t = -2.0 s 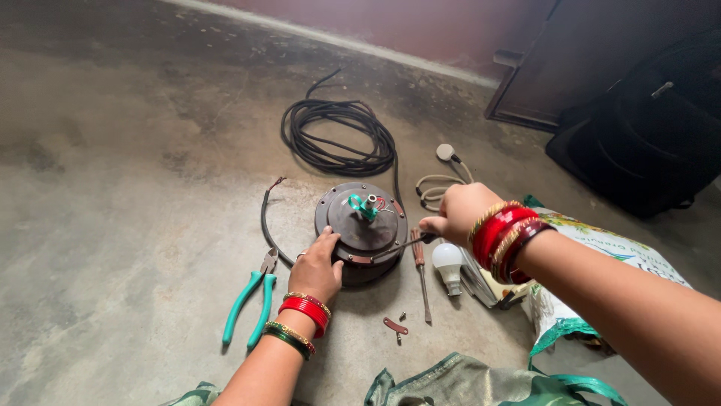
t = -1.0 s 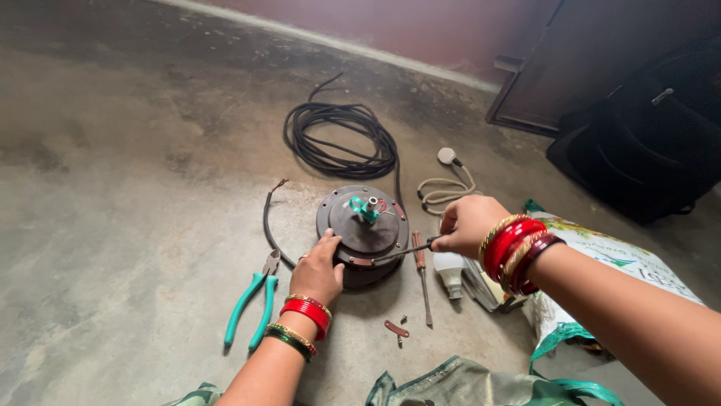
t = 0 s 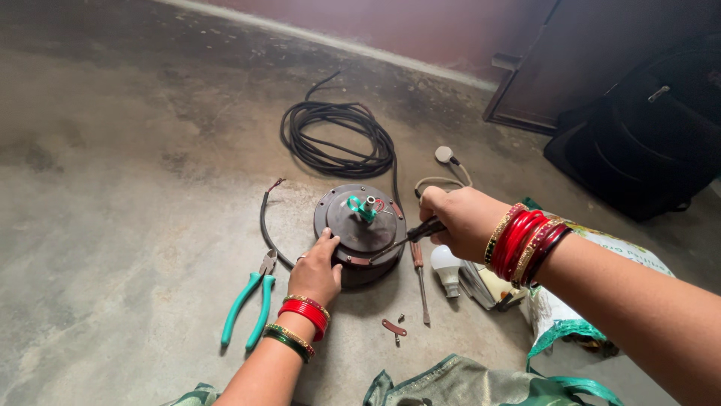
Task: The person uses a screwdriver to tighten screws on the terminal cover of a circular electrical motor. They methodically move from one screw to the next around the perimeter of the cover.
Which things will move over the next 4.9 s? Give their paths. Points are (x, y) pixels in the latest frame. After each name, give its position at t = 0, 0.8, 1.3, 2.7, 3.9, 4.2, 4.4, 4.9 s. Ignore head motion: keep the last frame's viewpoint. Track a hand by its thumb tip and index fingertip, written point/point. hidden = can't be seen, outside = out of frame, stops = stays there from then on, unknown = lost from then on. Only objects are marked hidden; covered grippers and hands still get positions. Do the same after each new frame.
black-handled screwdriver: (415, 235) (427, 226) (415, 232) (410, 228) (406, 229) (418, 220) (420, 227) (430, 235)
right hand: (434, 240)/(431, 218) (423, 208)/(452, 215) (424, 238)/(428, 220) (434, 223)/(423, 210) (409, 229)/(422, 212) (425, 211)/(433, 186) (439, 225)/(436, 206) (437, 230)/(454, 217)

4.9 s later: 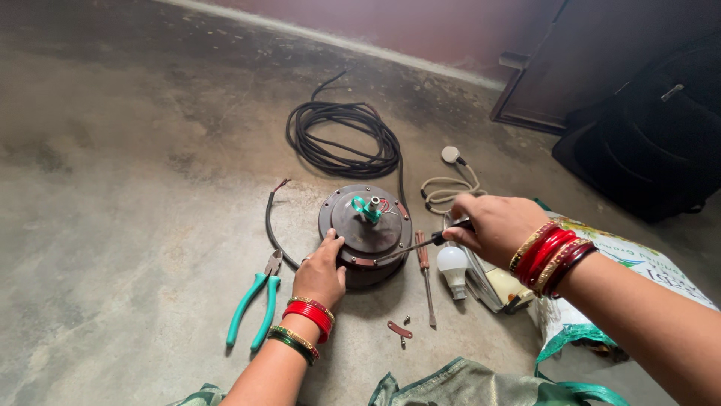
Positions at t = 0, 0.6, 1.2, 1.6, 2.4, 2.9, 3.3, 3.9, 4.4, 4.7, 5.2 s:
black-handled screwdriver: (436, 238) (415, 224) (412, 233) (407, 231) (407, 232) (406, 233) (405, 231) (379, 207) (361, 209) (364, 204) (371, 204)
left hand: (342, 270)/(339, 238) (342, 271)/(340, 239) (343, 271)/(341, 240) (343, 272)/(341, 240) (344, 272)/(341, 240) (344, 272)/(342, 240) (350, 269)/(345, 241) (395, 210)/(389, 204) (366, 201)/(356, 170) (368, 202)/(351, 162) (364, 200)/(380, 169)
right hand: (443, 234)/(461, 220) (415, 188)/(443, 208) (413, 216)/(444, 213) (415, 234)/(420, 214) (407, 218)/(412, 215) (423, 225)/(421, 208) (395, 217)/(442, 219) (368, 185)/(397, 208) (392, 263)/(377, 235) (386, 268)/(378, 235) (385, 269)/(379, 242)

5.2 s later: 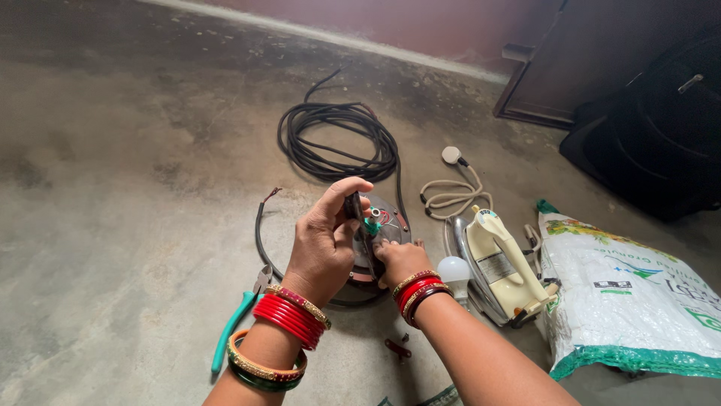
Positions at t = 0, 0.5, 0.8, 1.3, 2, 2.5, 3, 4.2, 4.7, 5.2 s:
left hand: (354, 220)/(370, 186) (368, 222)/(354, 198) (355, 213)/(328, 161) (373, 226)/(374, 190) (360, 225)/(340, 157) (357, 227)/(372, 176) (365, 211)/(359, 184) (375, 226)/(377, 188) (368, 230)/(380, 187) (382, 222)/(375, 185)
right hand: (385, 284)/(379, 255) (387, 284)/(379, 252) (387, 285)/(380, 250) (388, 283)/(381, 252) (388, 284)/(383, 258) (394, 277)/(381, 248) (394, 262)/(380, 248) stops

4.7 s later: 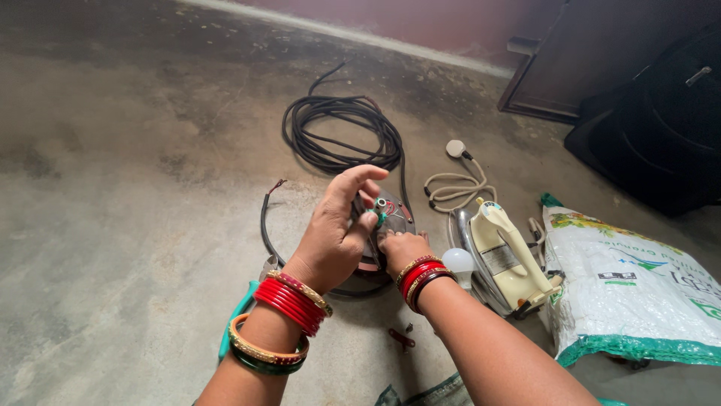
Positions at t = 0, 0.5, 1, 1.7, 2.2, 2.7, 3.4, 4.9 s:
left hand: (370, 220)/(383, 176) (384, 212)/(378, 174) (392, 226)/(387, 187) (386, 212)/(380, 176) (383, 219)/(386, 184) (387, 227)/(387, 182) (378, 217)/(379, 158) (378, 209)/(385, 187)

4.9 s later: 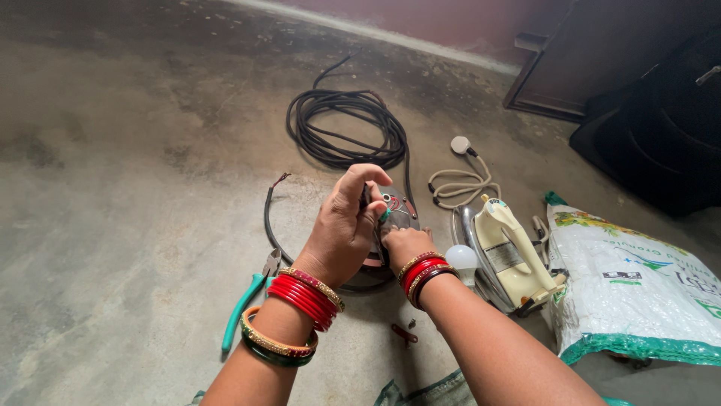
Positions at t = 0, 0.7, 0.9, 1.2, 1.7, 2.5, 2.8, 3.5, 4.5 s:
left hand: (381, 203)/(389, 181) (385, 199)/(383, 174) (378, 209)/(394, 162) (388, 204)/(391, 182) (384, 216)/(396, 174) (390, 212)/(392, 184) (380, 220)/(404, 164) (381, 223)/(404, 180) (377, 207)/(383, 170)

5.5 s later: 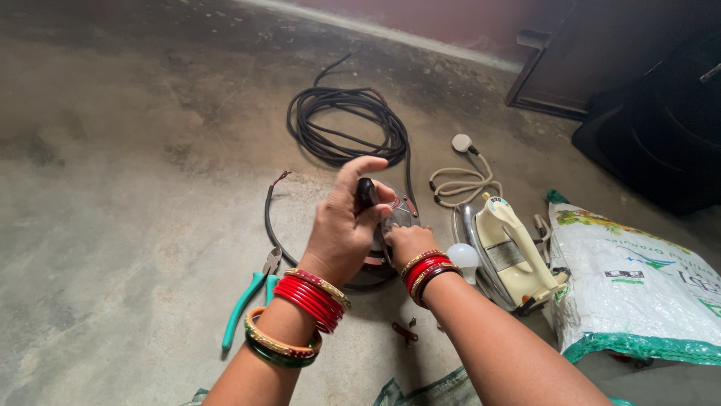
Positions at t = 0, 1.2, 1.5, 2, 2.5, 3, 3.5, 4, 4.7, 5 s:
black-handled screwdriver: (371, 204) (383, 206) (381, 207) (379, 205) (379, 202) (387, 204) (401, 209) (390, 204) stops
left hand: (386, 207)/(383, 161) (399, 204)/(393, 175) (398, 207)/(392, 177) (396, 204)/(389, 175) (397, 199)/(391, 170) (399, 204)/(404, 167) (398, 212)/(431, 172) (391, 207)/(415, 175) (412, 219)/(414, 187) (415, 207)/(405, 171)
right hand: (397, 253)/(391, 247) (395, 274)/(390, 240) (394, 280)/(394, 243) (386, 271)/(395, 246) (395, 262)/(402, 243) (381, 273)/(390, 234) (382, 263)/(383, 253) (380, 263)/(380, 249) (387, 276)/(387, 253) (387, 275)/(388, 255)

